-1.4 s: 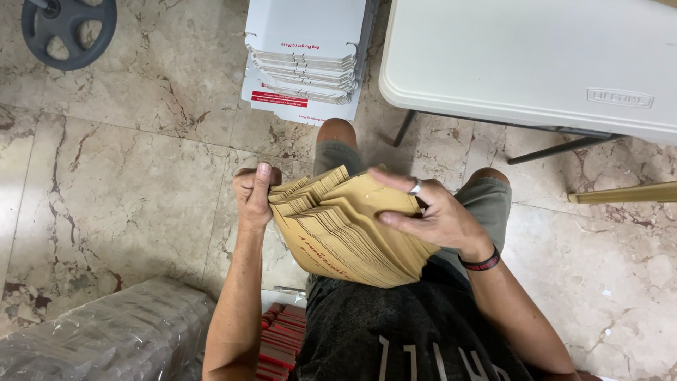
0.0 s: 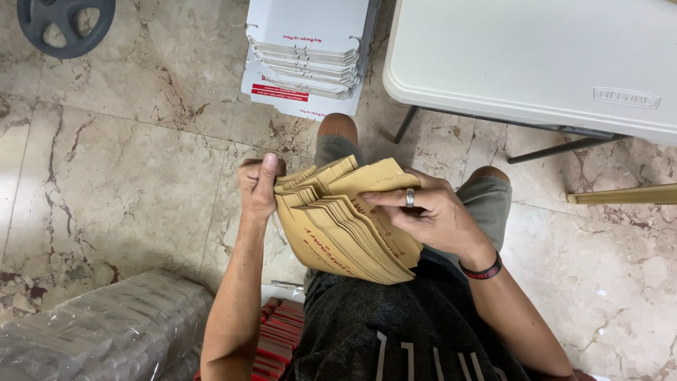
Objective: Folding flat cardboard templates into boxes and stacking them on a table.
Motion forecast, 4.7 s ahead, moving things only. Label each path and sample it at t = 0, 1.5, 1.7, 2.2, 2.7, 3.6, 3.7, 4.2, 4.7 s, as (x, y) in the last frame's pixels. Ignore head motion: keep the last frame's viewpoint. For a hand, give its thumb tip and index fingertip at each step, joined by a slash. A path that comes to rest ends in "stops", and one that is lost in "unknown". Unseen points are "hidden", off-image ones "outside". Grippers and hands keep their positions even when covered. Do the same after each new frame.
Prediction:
left hand: (273, 156)/(281, 188) (273, 159)/(279, 190) (273, 158)/(279, 190) (275, 156)/(281, 189) (275, 156)/(280, 189) (279, 156)/(270, 190) stops
right hand: (386, 216)/(367, 197) (375, 248)/(367, 204) (375, 246)/(367, 202) (383, 214)/(371, 194) (371, 250)/(367, 192) (364, 254)/(357, 190) (365, 252)/(357, 192) (370, 246)/(360, 191) (374, 210)/(366, 178)

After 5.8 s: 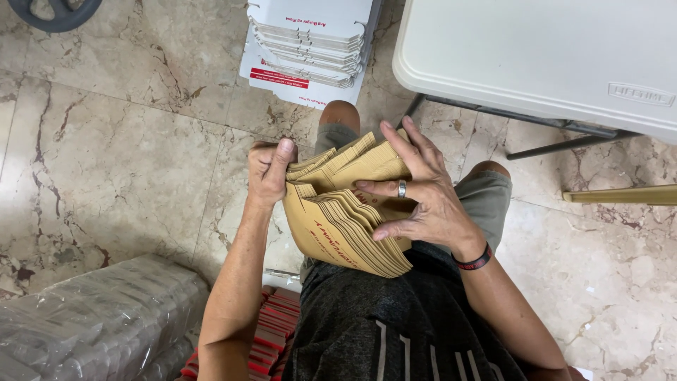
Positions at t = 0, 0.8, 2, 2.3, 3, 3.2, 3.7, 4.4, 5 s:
left hand: (288, 142)/(275, 177) (293, 141)/(278, 175) (293, 144)/(278, 177) (295, 142)/(280, 177) (295, 142)/(280, 177) (297, 142)/(281, 176) (301, 141)/(286, 174) (320, 144)/(307, 173) (302, 233)/(306, 183)
right hand: (374, 238)/(359, 186) (364, 252)/(355, 187) (382, 192)/(360, 180) (369, 254)/(357, 187) (369, 232)/(362, 181) (379, 199)/(365, 182) (365, 251)/(359, 187) (393, 221)/(432, 180) (396, 253)/(403, 195)

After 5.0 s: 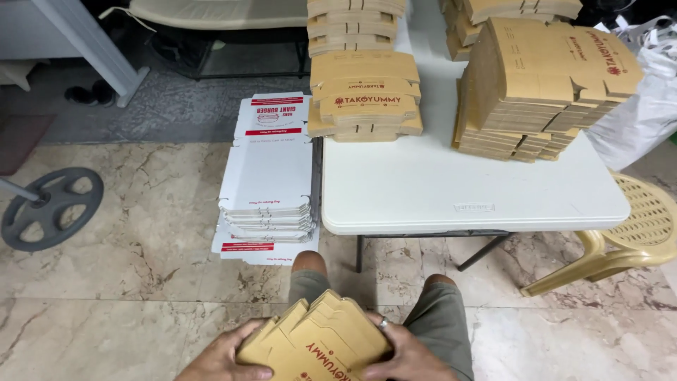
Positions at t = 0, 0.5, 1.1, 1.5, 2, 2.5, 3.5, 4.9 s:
bundle of brown Takoyummy cardboard templates: (315, 344) (346, 252) (390, 151) (395, 152) (380, 191) stops
bundle of brown Takoyummy cardboard templates: (561, 61) (561, 61) (561, 61) (561, 61) (561, 61) (548, 64) (549, 61) (551, 155)
left hand: (272, 372)/(273, 325) (289, 284)/(272, 267) (354, 181)/(322, 141) (346, 191)/(324, 157) (341, 212)/(327, 195) (512, 116)/(464, 88) (509, 107)/(497, 88) (491, 158)/(479, 118)
right hand: (361, 369)/(358, 314) (408, 270)/(414, 228) (437, 156)/(454, 99) (446, 167)/(461, 140) (431, 197)/(432, 204) (612, 40)/(630, 59) (600, 36)/(620, 49) (553, 150)/(587, 138)

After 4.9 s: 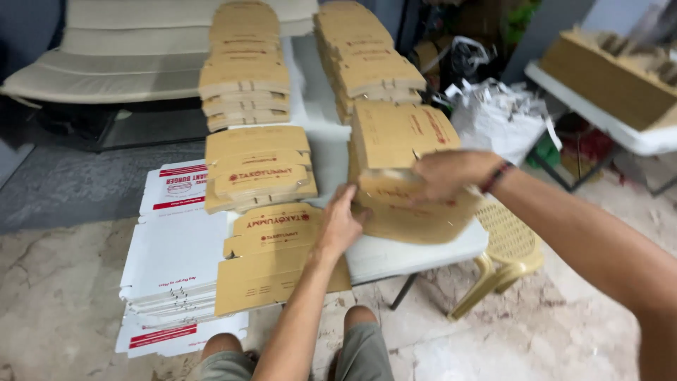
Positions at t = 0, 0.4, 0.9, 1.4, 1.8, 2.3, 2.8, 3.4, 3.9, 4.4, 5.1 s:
bundle of brown Takoyummy cardboard templates: (415, 204) (395, 253) (287, 377) outside outside outside outside outside outside outside outside
left hand: (371, 212)/(356, 179) (339, 278)/(356, 259) (258, 373)/(266, 356) outside (192, 372)/(193, 368) (184, 372)/outside outside outside outside outside outside
right hand: (405, 205)/(431, 191) (444, 252)/(443, 244) (333, 355)/(372, 276) outside/(240, 361) outside/(229, 380) outside outside outside outside outside outside

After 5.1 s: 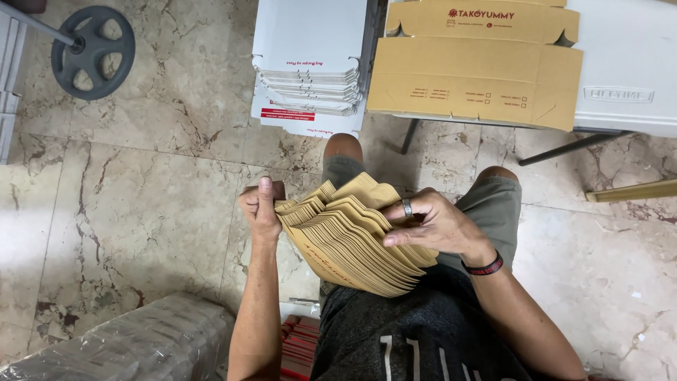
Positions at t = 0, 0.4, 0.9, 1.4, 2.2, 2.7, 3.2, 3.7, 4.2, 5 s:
left hand: (267, 179)/(279, 214) (270, 177)/(280, 211) (270, 179)/(280, 213) (271, 178)/(282, 211) (274, 178)/(284, 211) (275, 176)/(283, 210) (279, 175)/(285, 210) (279, 177)/(278, 210) (281, 176)/(278, 211) (363, 211)/(359, 177)
right hand: (385, 239)/(374, 224) (384, 252)/(367, 218) (382, 253)/(367, 219) (370, 266)/(359, 218) (384, 228)/(361, 210) (367, 261)/(358, 204) (383, 221)/(359, 209) (366, 266)/(353, 206) (372, 218)/(363, 204) (386, 275)/(380, 257)

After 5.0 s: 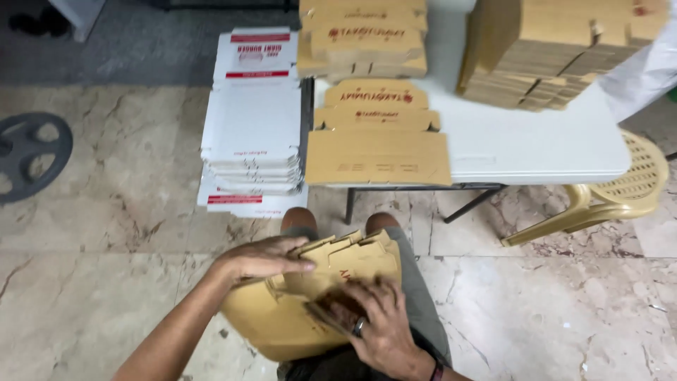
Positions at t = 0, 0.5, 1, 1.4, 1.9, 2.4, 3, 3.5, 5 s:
bundle of brown Takoyummy cardboard templates: (307, 296) (332, 206) (354, 124) (379, 159) (379, 162) (396, 125) (387, 98) (383, 93) outside
thin bunch of brown cardboard templates: hidden (438, 199) outside stops
right hand: (340, 322)/(332, 303) (525, 200)/(528, 189) outside (551, 128)/(541, 135) (433, 183)/(467, 172) (458, 164)/(465, 143) (433, 120)/(458, 78) (447, 94)/(482, 30) (467, 30)/(469, 31)

